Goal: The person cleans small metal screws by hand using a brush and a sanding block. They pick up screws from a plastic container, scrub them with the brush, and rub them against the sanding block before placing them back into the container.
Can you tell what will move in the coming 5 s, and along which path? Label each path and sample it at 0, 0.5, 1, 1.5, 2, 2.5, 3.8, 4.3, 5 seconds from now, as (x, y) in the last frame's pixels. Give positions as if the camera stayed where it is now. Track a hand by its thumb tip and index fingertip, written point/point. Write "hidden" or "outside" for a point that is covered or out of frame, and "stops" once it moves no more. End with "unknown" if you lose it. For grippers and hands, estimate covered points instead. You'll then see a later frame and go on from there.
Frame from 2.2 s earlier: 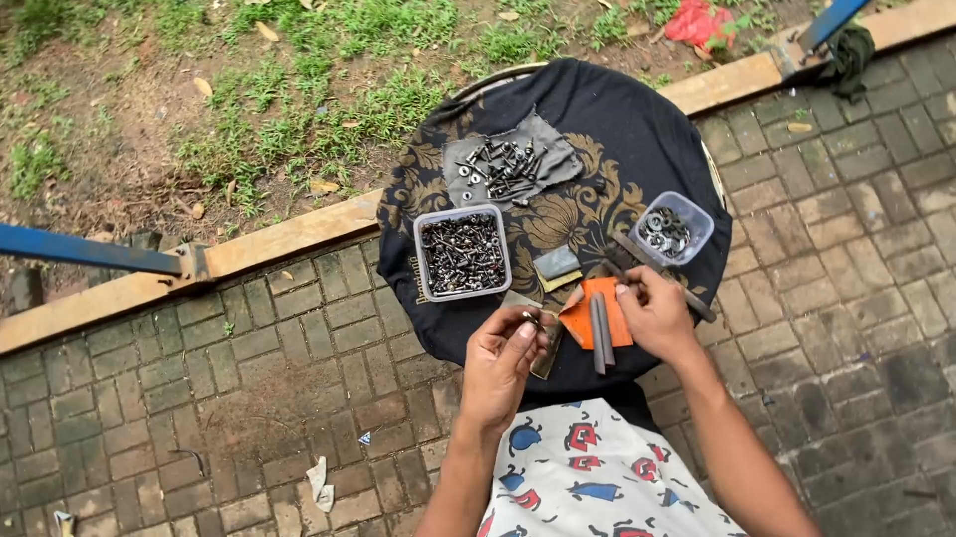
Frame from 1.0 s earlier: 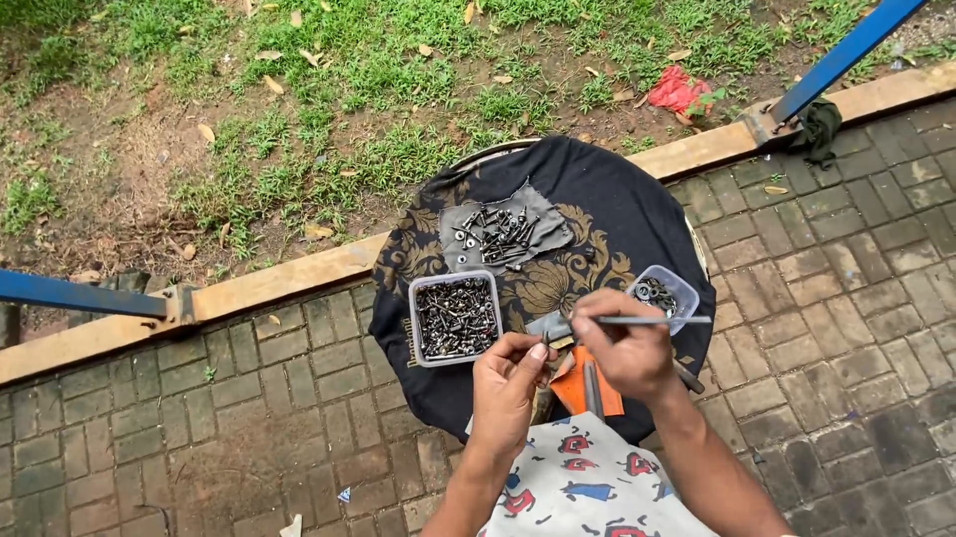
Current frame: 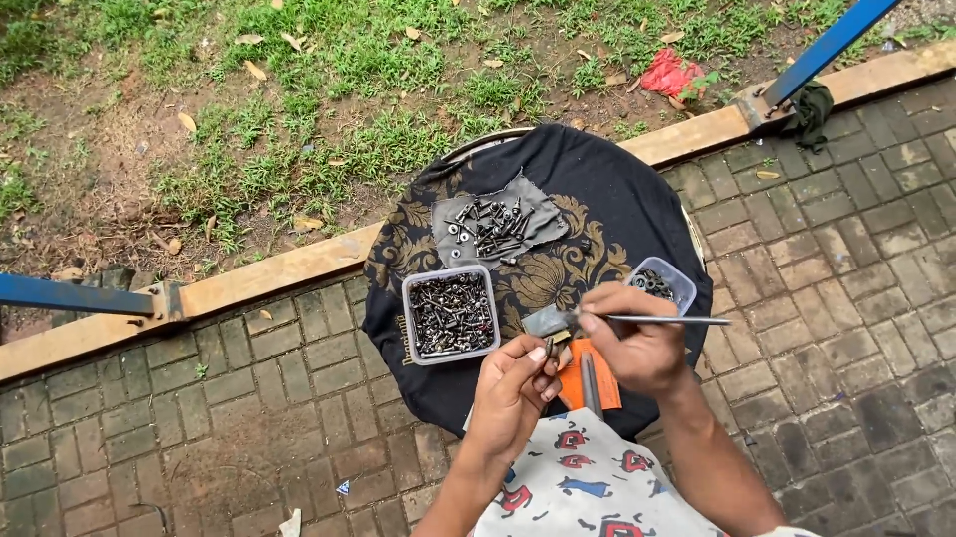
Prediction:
thin metal pick tool: (651, 319) (651, 337) (650, 337) (658, 336) (667, 338) (670, 336) (658, 328) (662, 326) (664, 336)
small metal screw: (548, 346) (547, 353) (546, 356) (550, 357) (552, 359) (561, 358) (566, 347) stops
left hand: (545, 350)/(546, 356) (545, 354)/(541, 365) (545, 355)/(549, 366) (548, 360)/(547, 374) (550, 360)/(559, 373) (558, 360)/(566, 374) (566, 353)/(564, 364) (568, 353)/(564, 360) (571, 350)/(564, 355)
right hand: (584, 319)/(586, 317) (581, 331)/(582, 328) (581, 332)/(582, 327) (589, 333)/(592, 332) (594, 334)/(597, 333) (600, 335)/(604, 331) (594, 330)/(596, 327) (595, 333)/(597, 331) (592, 342)/(595, 338)

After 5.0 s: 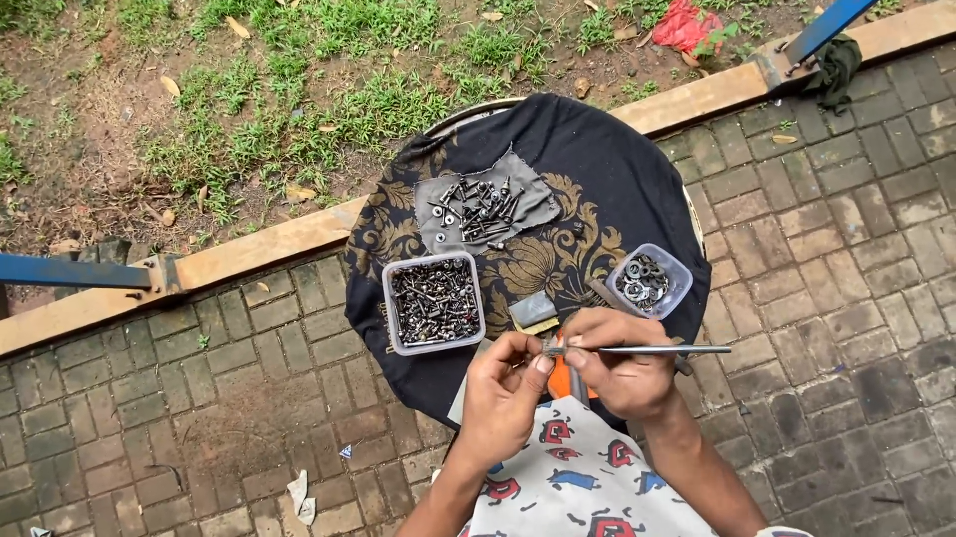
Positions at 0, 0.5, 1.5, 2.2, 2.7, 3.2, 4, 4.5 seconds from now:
thin metal pick tool: (647, 349) (646, 348) (652, 334) (639, 355) (630, 358) (633, 373) (647, 378) (661, 366)
small metal screw: (548, 349) (550, 348) (547, 346) (548, 349) (534, 350) (538, 358) (541, 368) (533, 371)
left hand: (550, 358)/(544, 361) (550, 357)/(545, 358) (546, 356)/(542, 355) (545, 358)/(546, 363) (524, 358)/(523, 362) (531, 363)/(533, 363) (536, 373)/(536, 382) (526, 373)/(531, 396)
right hand: (570, 352)/(574, 348) (571, 347)/(576, 345) (579, 333)/(582, 330) (569, 347)/(570, 343) (561, 355)/(564, 352) (558, 369)/(560, 362) (570, 380)/(571, 378) (581, 362)/(582, 356)

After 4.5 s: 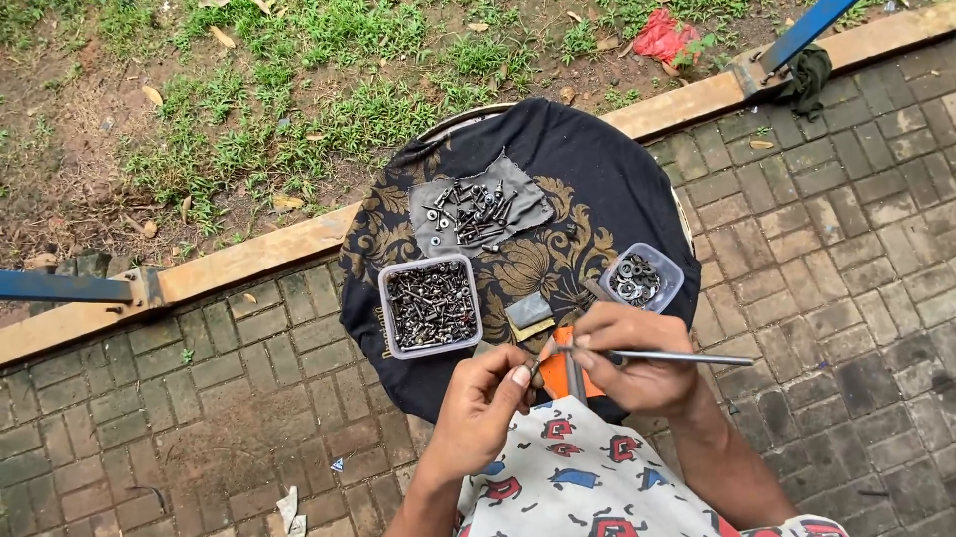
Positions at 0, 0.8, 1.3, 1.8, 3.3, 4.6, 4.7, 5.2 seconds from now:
thin metal pick tool: (659, 355) (657, 361) (655, 350) (643, 344) (594, 350) (616, 351) (628, 344) (625, 373)
left hand: (527, 367)/(532, 391) (526, 366)/(527, 390) (533, 370)/(532, 395) (533, 364)/(531, 389) (533, 372)/(529, 366) (517, 369)/(515, 365) (517, 368)/(515, 364) (516, 369)/(524, 362)
right hand: (580, 354)/(581, 348) (578, 359)/(576, 358) (578, 347)/(579, 346) (571, 342)/(569, 337) (572, 352)/(553, 364) (592, 359)/(548, 361) (601, 352)/(563, 360) (554, 368)/(553, 352)

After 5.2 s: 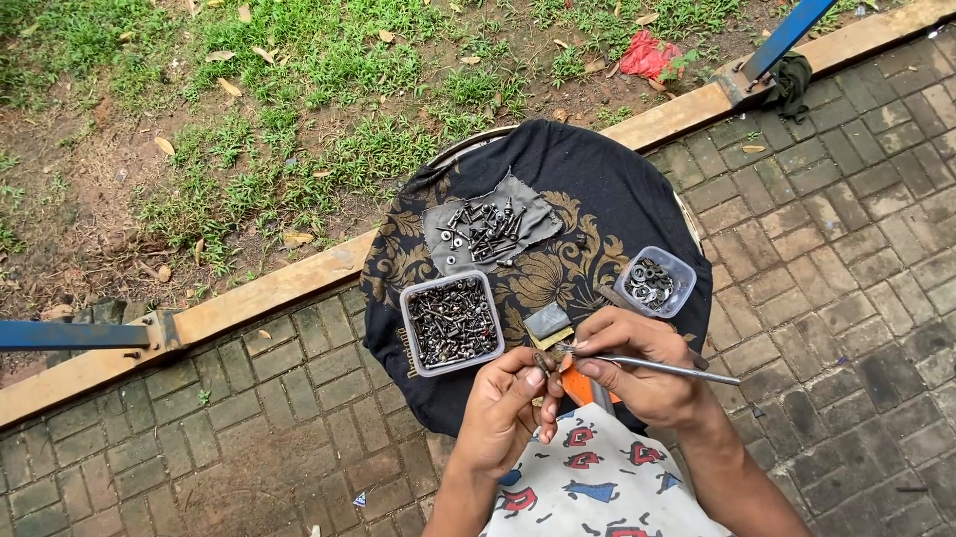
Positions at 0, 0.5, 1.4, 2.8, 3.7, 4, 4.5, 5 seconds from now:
thin metal pick tool: (653, 365) (647, 346) (647, 334) (731, 360) (765, 320) (760, 337) (752, 333) (729, 319)
small metal screw: (544, 362) (548, 360) (554, 351) (621, 404) (636, 363) (634, 368) (625, 350) (614, 345)
left hand: (544, 373)/(550, 367) (543, 367)/(551, 372) (551, 356)/(557, 366) (620, 407)/(611, 428) (640, 366)/(633, 385) (641, 372)/(628, 387) (628, 356)/(623, 372) (619, 355)/(614, 366)
right hand: (583, 366)/(581, 352) (569, 356)/(574, 348) (571, 345)/(577, 338) (657, 366)/(660, 364) (682, 351)/(690, 345) (678, 369)/(681, 362) (669, 353)/(670, 345) (654, 340)/(656, 337)

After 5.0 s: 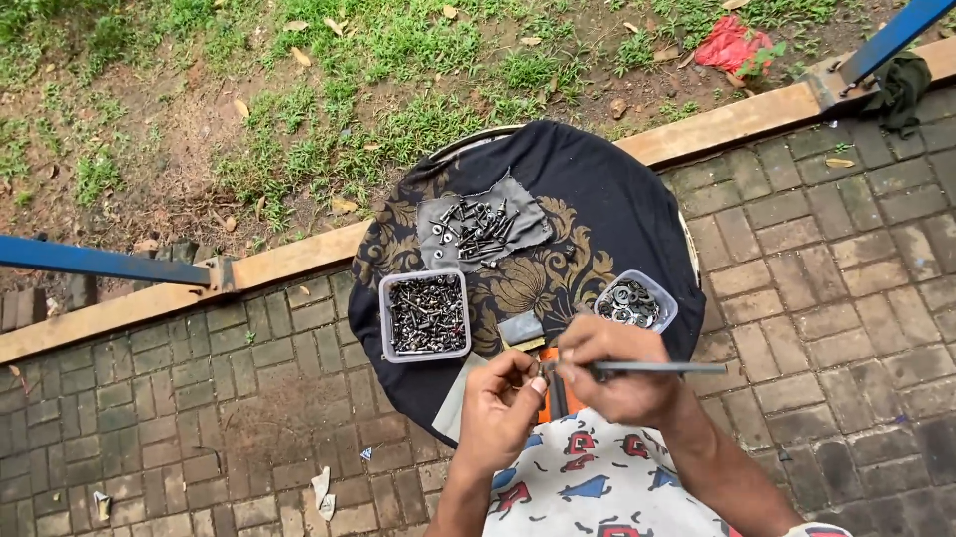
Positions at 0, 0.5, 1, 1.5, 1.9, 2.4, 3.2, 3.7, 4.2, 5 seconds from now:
thin metal pick tool: (644, 367) (628, 352) (620, 343) (628, 359) (634, 351) (633, 341) (638, 340) (627, 343) (622, 341) (625, 330)
small metal screw: (541, 368) (530, 362) (527, 360) (530, 357) stops
left hand: (541, 380)/(538, 389) (531, 369)/(528, 383) (528, 366)/(527, 378) (532, 367)/(530, 379) (533, 361)/(534, 376) (525, 364)/(536, 375) (533, 366)/(546, 378) (536, 359)/(538, 376) stops
right hand: (561, 374)/(568, 371) (560, 348)/(565, 342) (554, 345)/(555, 341) (554, 365)/(554, 355) (563, 351)/(565, 347) (565, 342)/(566, 336) (569, 341)/(570, 337) (563, 339)/(562, 335) (555, 342)/(554, 336) (559, 334)/(561, 327)

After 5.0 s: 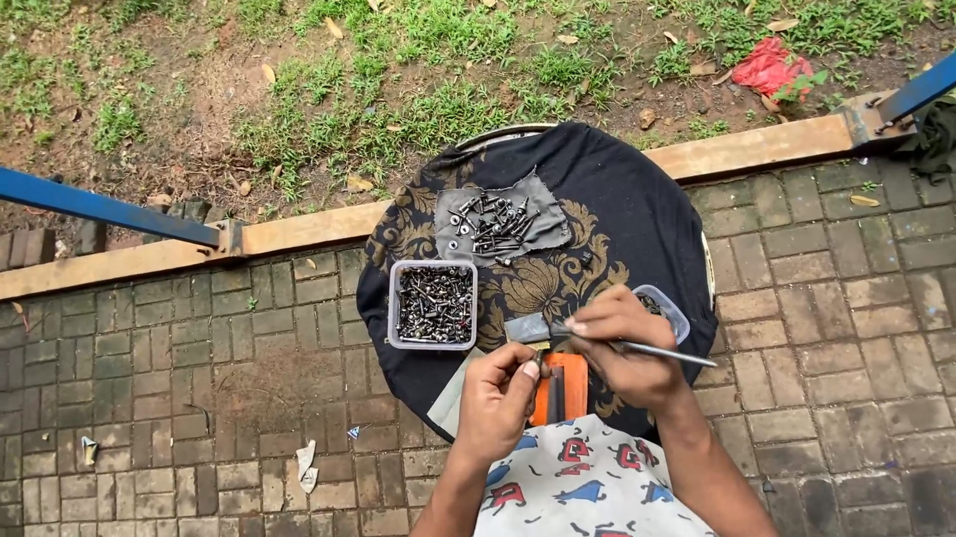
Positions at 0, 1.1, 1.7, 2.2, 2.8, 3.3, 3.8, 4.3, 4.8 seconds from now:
thin metal pick tool: (639, 346) (648, 346) (647, 369) (646, 349) (601, 295) (569, 282) stops
small metal screw: (538, 357) (549, 363) (546, 365) (543, 362) (475, 373) (498, 413) (505, 435) (482, 452) hidden
left hand: (536, 362)/(545, 380) (544, 368)/(554, 384) (540, 368)/(541, 390) (540, 365)/(546, 385) (476, 379)/(480, 388) (498, 418)/(492, 418) (431, 422)/(443, 424) (458, 451)/(468, 436) (473, 453)/(479, 450)
right hand: (570, 341)/(574, 335) (583, 347)/(581, 353) (574, 382)/(573, 378) (580, 364)/(582, 368) (569, 320)/(587, 331) (507, 415)/(506, 405) (509, 440)/(510, 440) (492, 459)/(488, 446) (476, 462)/(475, 464)

